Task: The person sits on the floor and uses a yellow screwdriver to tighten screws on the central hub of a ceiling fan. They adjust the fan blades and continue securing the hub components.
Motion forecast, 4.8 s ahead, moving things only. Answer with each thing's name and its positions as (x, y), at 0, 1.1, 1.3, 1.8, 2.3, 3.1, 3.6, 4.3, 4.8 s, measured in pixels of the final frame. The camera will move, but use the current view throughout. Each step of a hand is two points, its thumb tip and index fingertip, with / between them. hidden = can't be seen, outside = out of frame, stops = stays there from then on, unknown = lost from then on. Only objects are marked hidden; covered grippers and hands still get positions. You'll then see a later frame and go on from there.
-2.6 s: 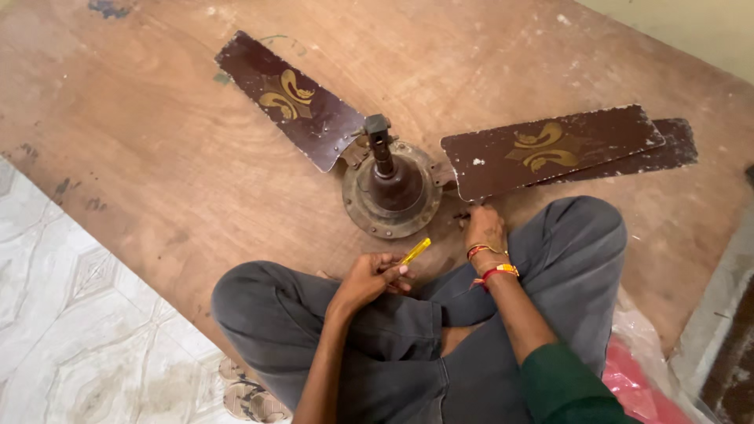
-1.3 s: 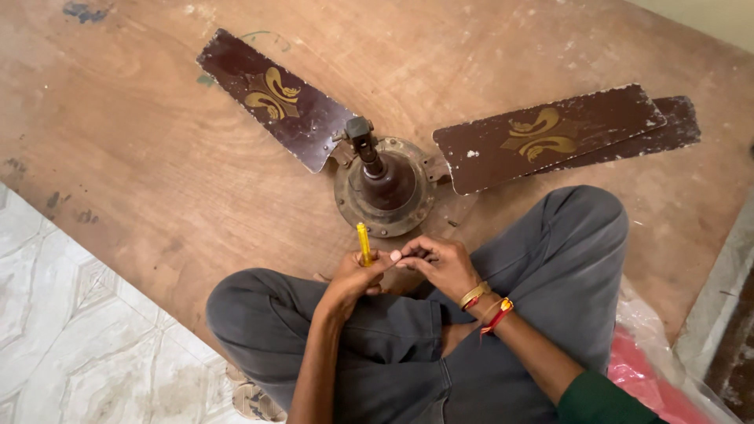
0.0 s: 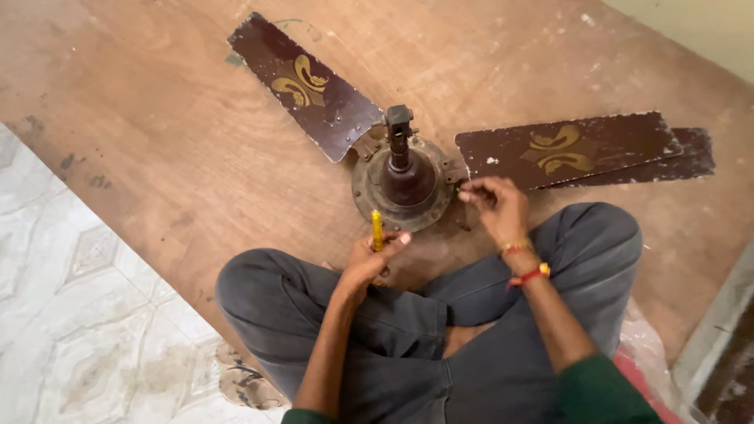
yellow screwdriver: (377, 232) (377, 221) (378, 222) (371, 221) stops
left hand: (406, 237)/(404, 241) (378, 226)/(394, 232) (379, 227)/(396, 233) (374, 227)/(385, 226) stops
right hand: (460, 195)/(462, 187) (458, 187)/(448, 178) (458, 186)/(449, 178) (456, 187)/(452, 175) (449, 182)/(456, 177) (473, 225)/(475, 216) (458, 228)/(464, 222) (452, 159)/(448, 152) (453, 165)/(448, 160)

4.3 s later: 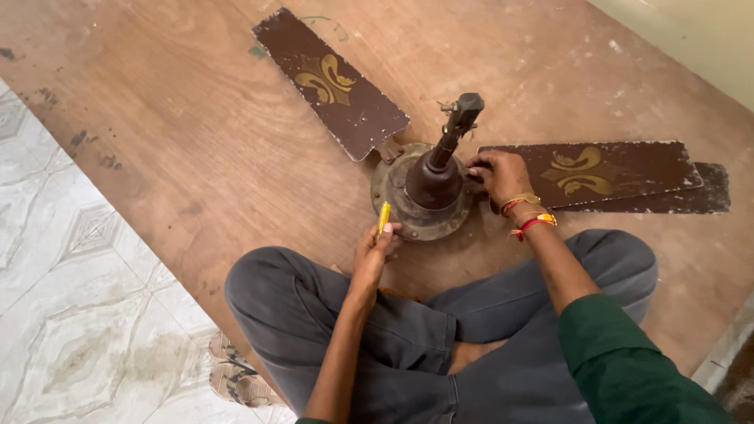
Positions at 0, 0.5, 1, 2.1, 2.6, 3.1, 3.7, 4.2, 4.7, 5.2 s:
yellow screwdriver: (383, 219) (384, 219) (384, 220) (431, 252) (498, 182) stops
left hand: (386, 226)/(398, 226) (386, 227)/(399, 227) (387, 225)/(399, 226) (435, 263)/(436, 262) (395, 241)/(385, 216) (306, 219)/(287, 206) (305, 219)/(287, 200) (305, 220)/(288, 203) (306, 218)/(292, 205) (305, 219)/(293, 209)
right hand: (473, 169)/(470, 162) (473, 175)/(468, 170) (465, 172)/(474, 170) (453, 254)/(445, 232) (521, 180)/(525, 161) (518, 177)/(520, 161) (519, 181)/(515, 164) (510, 175)/(510, 163) (507, 175)/(505, 155) (499, 172)/(504, 153)

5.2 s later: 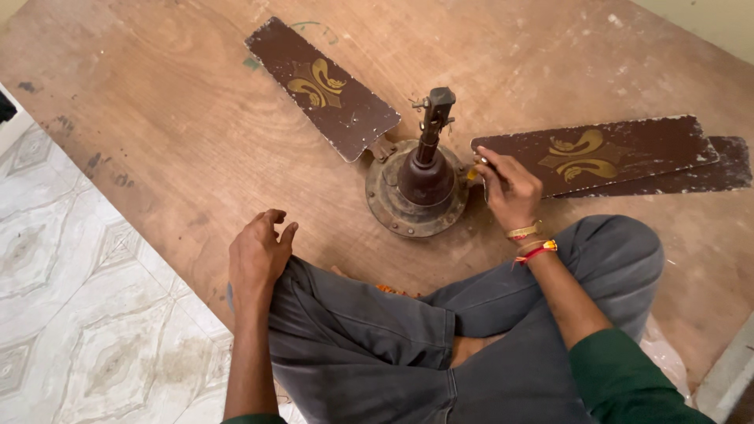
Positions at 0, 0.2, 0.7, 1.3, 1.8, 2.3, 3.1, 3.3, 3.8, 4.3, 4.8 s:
right hand: (479, 162)/(480, 142) (475, 165)/(478, 142) (481, 161)/(483, 138) (480, 165)/(481, 144) (479, 163)/(477, 140) (475, 172)/(468, 145) (467, 168)/(467, 143) (474, 162)/(473, 144) (463, 172)/(456, 152) (486, 167)/(480, 152) (471, 166)/(474, 156)

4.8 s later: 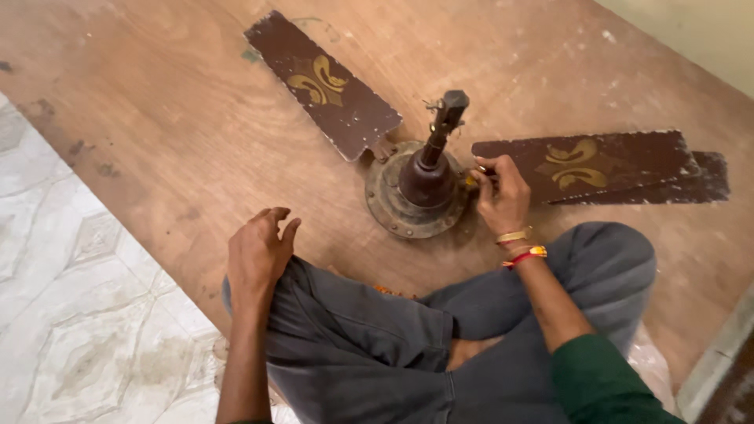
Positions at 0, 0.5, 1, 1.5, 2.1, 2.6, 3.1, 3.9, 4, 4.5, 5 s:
yellow screwdriver: (472, 179) (481, 168) (476, 161) (475, 163) (471, 165) (468, 160) (471, 156) (470, 161) (470, 162) (469, 159) (471, 155)
right hand: (478, 171)/(481, 161) (502, 156)/(503, 144) (492, 156)/(487, 143) (492, 157)/(485, 146) (472, 160)/(476, 133) (473, 149)/(477, 127) (477, 146)/(475, 127) (468, 155)/(477, 138) (471, 156)/(475, 128) (478, 149)/(471, 131) (477, 145)/(473, 125)

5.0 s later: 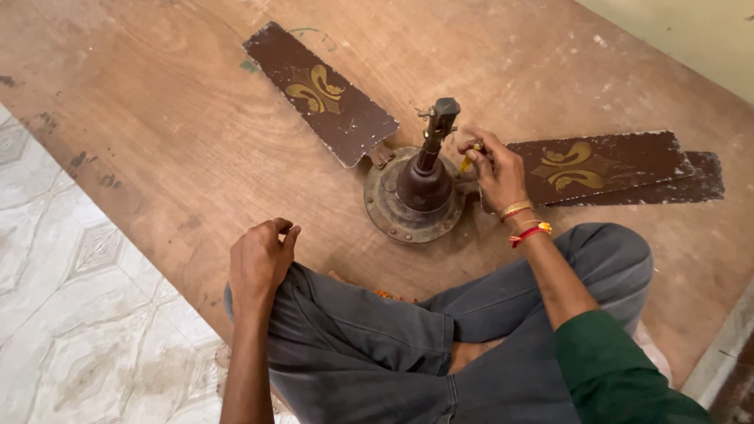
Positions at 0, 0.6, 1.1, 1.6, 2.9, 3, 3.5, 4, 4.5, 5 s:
yellow screwdriver: (467, 161) (465, 164) (462, 166) hidden (473, 222) (461, 231) (457, 232) (464, 216) (469, 201) (471, 183)
left hand: (295, 228)/(288, 227) (293, 228)/(286, 227) (291, 230)/(286, 228) (294, 229)/(287, 228) (386, 193)/(339, 134) (419, 155)/(368, 92) (461, 116)/(459, 103) (490, 134)/(476, 116) (498, 121)/(480, 111) (494, 129)/(484, 122)
right hand: (473, 151)/(468, 132) (466, 156)/(473, 148) (462, 164)/(463, 144) (463, 176)/(466, 173) (473, 219)/(470, 224) (446, 231)/(452, 243) (446, 228)/(446, 238) (458, 212)/(458, 214) (468, 202)/(468, 200) (471, 182)/(471, 185)

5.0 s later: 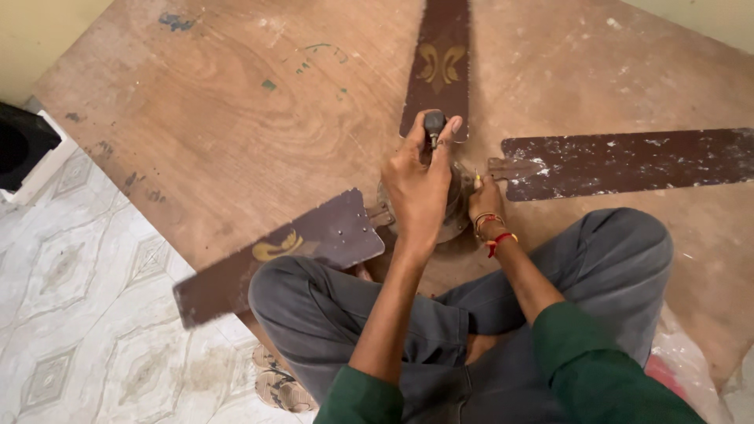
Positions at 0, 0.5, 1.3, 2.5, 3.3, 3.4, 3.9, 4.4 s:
yellow screwdriver: (478, 181) (477, 179) (457, 245) (497, 221) (475, 197) (473, 202) (469, 201) (459, 198)
brown ceiling fan with two attached blades: (428, 198) (431, 198) (432, 194) (406, 195) (405, 193) (408, 192) stops
left hand: (451, 125)/(444, 119) (445, 126)/(436, 116) (418, 124)/(415, 114) (400, 134)/(374, 109) (421, 270)/(418, 232) (428, 277)/(426, 235) (412, 274)/(429, 238) (412, 278)/(428, 237)
right hand: (479, 180)/(479, 183) (474, 176)/(474, 178) (442, 234)/(448, 245) (495, 236)/(494, 206) (487, 193)/(491, 176) (481, 195)/(487, 182) (475, 196)/(479, 181) (463, 195)/(459, 181)

